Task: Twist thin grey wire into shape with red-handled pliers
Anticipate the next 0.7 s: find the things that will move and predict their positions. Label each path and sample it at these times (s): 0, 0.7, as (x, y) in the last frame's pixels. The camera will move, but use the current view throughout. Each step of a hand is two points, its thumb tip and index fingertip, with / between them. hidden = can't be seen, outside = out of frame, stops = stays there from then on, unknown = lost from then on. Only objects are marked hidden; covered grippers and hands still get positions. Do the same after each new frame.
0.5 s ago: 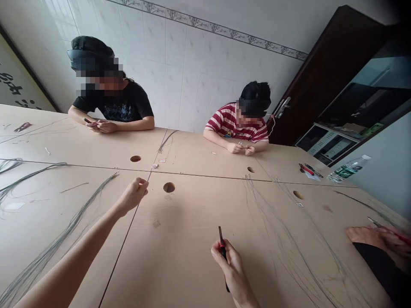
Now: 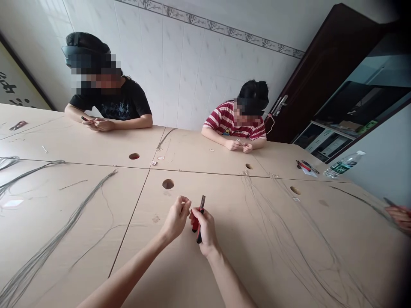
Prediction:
left hand: (190, 201)/(189, 207) (187, 214)/(190, 214)

